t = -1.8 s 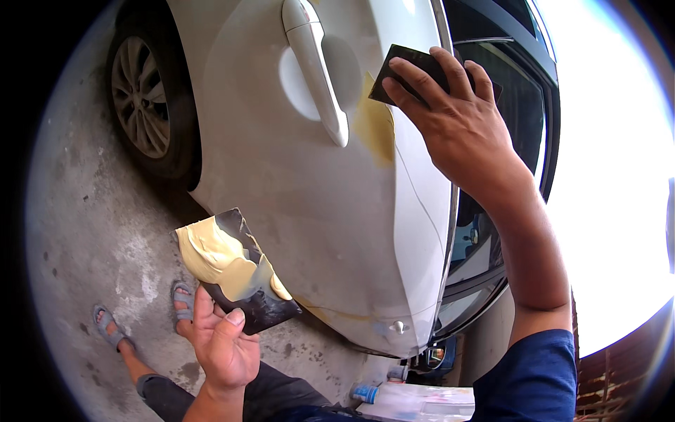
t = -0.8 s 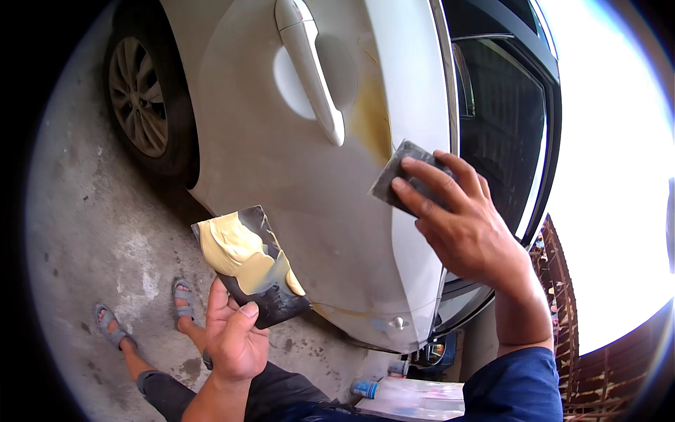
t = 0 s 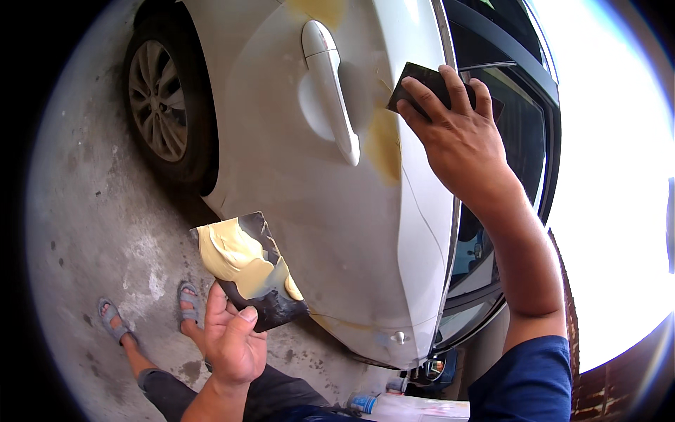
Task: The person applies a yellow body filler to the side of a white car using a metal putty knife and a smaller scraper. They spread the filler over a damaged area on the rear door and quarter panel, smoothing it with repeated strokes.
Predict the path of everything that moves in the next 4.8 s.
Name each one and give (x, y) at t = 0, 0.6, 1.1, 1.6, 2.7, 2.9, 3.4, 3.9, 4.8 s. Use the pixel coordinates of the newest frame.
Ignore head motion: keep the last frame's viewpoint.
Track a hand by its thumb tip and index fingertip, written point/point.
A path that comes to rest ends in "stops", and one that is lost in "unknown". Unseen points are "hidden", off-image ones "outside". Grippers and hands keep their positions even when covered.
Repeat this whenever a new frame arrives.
metal putty knife loaded with yellow filler: (249, 270) (242, 268) (254, 268) (265, 275) (297, 295) (327, 321) (434, 420) outside outside
smaller dark metal scraper: (435, 93) (437, 88) (432, 117) (432, 115) (386, 310) (360, 340) outside outside outside
left hand: (248, 314)/(234, 259) (241, 314)/(228, 258) (251, 311)/(238, 256) (261, 315)/(251, 264) (297, 337)/(284, 280) (323, 374)/(310, 300) outside/(429, 400) outside outside
right hand: (440, 124)/(406, 102) (458, 117)/(419, 96) (444, 149)/(415, 125) (451, 141)/(415, 121) (399, 338)/(387, 316) (368, 365)/(360, 345) outside outside outside

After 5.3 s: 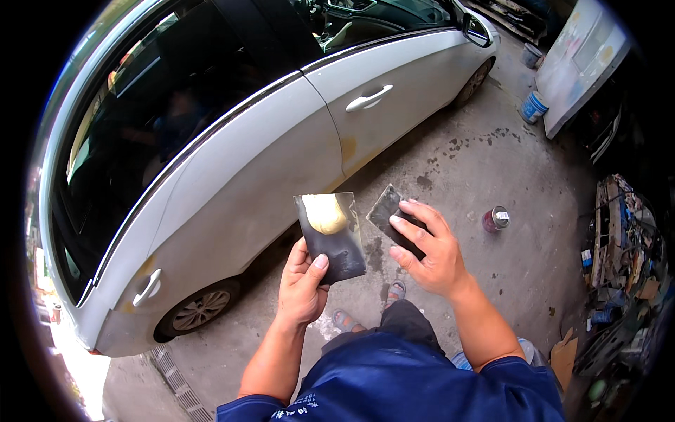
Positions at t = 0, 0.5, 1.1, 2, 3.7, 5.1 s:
metal putty knife loaded with yellow filler: (330, 236) (348, 179) (334, 222) (327, 213) (352, 224) (350, 230)
smaller dark metal scraper: (399, 222) (411, 196) (365, 170) (363, 165) (348, 206) (344, 212)
white front car door: (399, 91) (399, 91) (399, 91) (399, 91) (375, 121) (373, 130)
left hand: (325, 259)/(321, 227) (350, 206)/(346, 184) (334, 230)/(330, 218) (329, 223)/(323, 211) (345, 234)/(347, 223) (342, 239)/(345, 231)
right hand: (393, 251)/(394, 222) (412, 213)/(407, 198) (361, 180)/(366, 163) (357, 177)/(365, 157) (374, 99)/(371, 95) (369, 111)/(382, 101)

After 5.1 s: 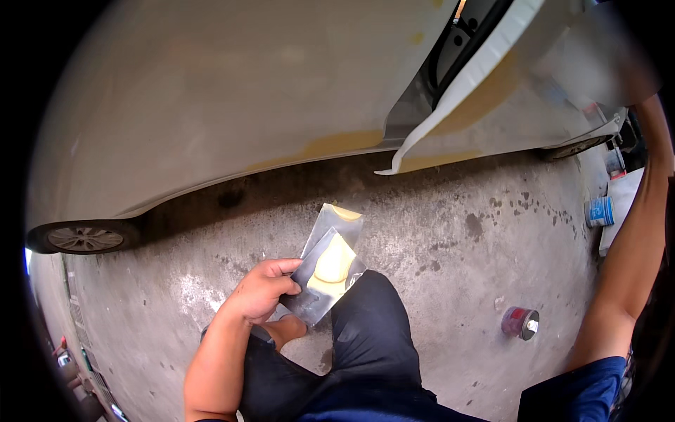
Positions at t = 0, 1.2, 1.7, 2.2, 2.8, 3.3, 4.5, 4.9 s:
metal putty knife loaded with yellow filler: (326, 276) (351, 275) (307, 291) (273, 325) (311, 283) (328, 206) (238, 231) (241, 230)
smaller dark metal scraper: (337, 225) (386, 235) (335, 245) (290, 270) (344, 232) (467, 244) (332, 158) (329, 153)
white front car door: (517, 90) hidden (585, 262) (585, 262) (585, 262) (585, 262) hidden hidden
left hand: (296, 290)/(315, 270) (321, 280)/(345, 265) (280, 307)/(300, 278) (251, 338)/(267, 308) (287, 301)/(310, 267) (302, 221)/(322, 200) (229, 250)/(237, 220) (232, 249)/(240, 216)

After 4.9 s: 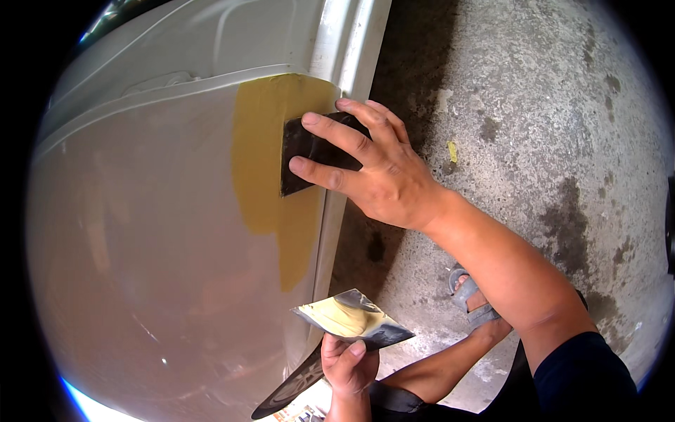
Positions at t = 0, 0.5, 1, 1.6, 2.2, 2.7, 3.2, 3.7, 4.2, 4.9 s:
metal putty knife loaded with yellow filler: (354, 321) (353, 318) (351, 313) (327, 300) (292, 305) (275, 332) (272, 327) stops
smaller dark metal scraper: (321, 152) (323, 123) (331, 107) (391, 154) (393, 279) (317, 126) (310, 125) (316, 124) (322, 122) (333, 119)
left hand: (360, 348)/(340, 309) (360, 348)/(340, 309) (358, 345)/(340, 307) (345, 337)/(323, 299) (331, 349)/(294, 317) (313, 354)/(266, 341) (311, 351)/(261, 334) stops
right hand: (349, 169)/(300, 170) (349, 145)/(304, 142) (357, 129)/(311, 122) (407, 193)/(376, 154) (408, 309)/(387, 280) (317, 162)/(328, 107) (299, 163)/(318, 105) (312, 163)/(326, 108) (321, 162)/(331, 111) (331, 153)/(340, 109)

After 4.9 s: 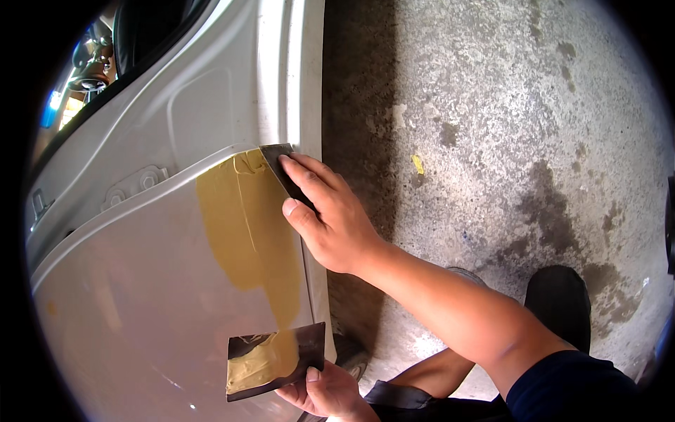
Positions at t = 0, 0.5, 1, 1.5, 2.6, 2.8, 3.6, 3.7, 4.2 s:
metal putty knife loaded with yellow filler: (275, 361) (276, 363) (271, 373) (267, 383) (283, 365) (280, 359) (278, 383) stops
smaller dark metal scraper: (287, 175) (290, 193) (293, 214) (306, 281) (351, 337) (312, 360) (296, 233) (292, 233) (299, 248)
left hand: (311, 376)/(265, 368) (311, 378)/(265, 370) (308, 386)/(260, 378) (302, 397)/(256, 385) (318, 396)/(283, 367) (325, 392)/(289, 363) (312, 400)/(274, 394) stops
right hand: (290, 207)/(291, 163) (296, 217)/(294, 176) (297, 241)/(295, 199) (312, 300)/(306, 263) (391, 364)/(358, 352) (362, 384)/(323, 374) (328, 239)/(288, 254) (326, 239)/(286, 254) (327, 256)/(293, 267)

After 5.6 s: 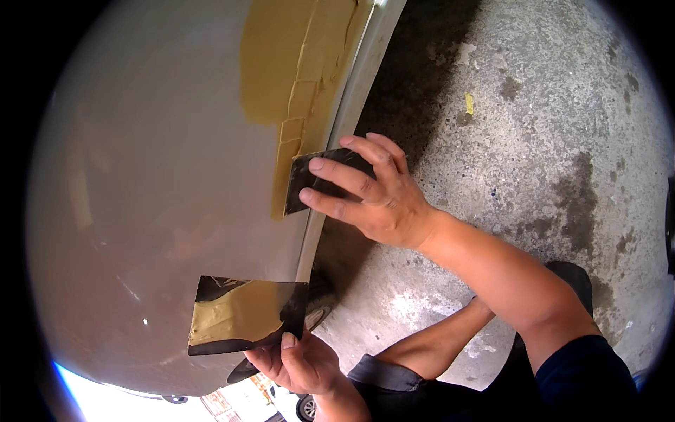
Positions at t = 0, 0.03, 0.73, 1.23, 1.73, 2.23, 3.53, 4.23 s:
metal putty knife loaded with yellow filler: (248, 314) (248, 313) (247, 315) (248, 312) (249, 310) (248, 305) (280, 234) (261, 256)
smaller dark metal scraper: (325, 180) (321, 185) (307, 198) (323, 146) (342, 129) (354, 89) (349, 228) (372, 17)
left hand: (286, 343)/(238, 333) (286, 343)/(238, 333) (285, 340)/(239, 332) (289, 342)/(238, 329) (288, 337)/(242, 322) (288, 335)/(239, 318) (329, 302)/(291, 248) (304, 308)/(259, 276)
right hand: (342, 200)/(313, 194) (338, 204)/(310, 199) (324, 217)/(298, 215) (347, 166)/(308, 163) (368, 148)/(327, 141) (382, 113)/(338, 101) (379, 292)/(346, 238) (398, 57)/(359, 25)

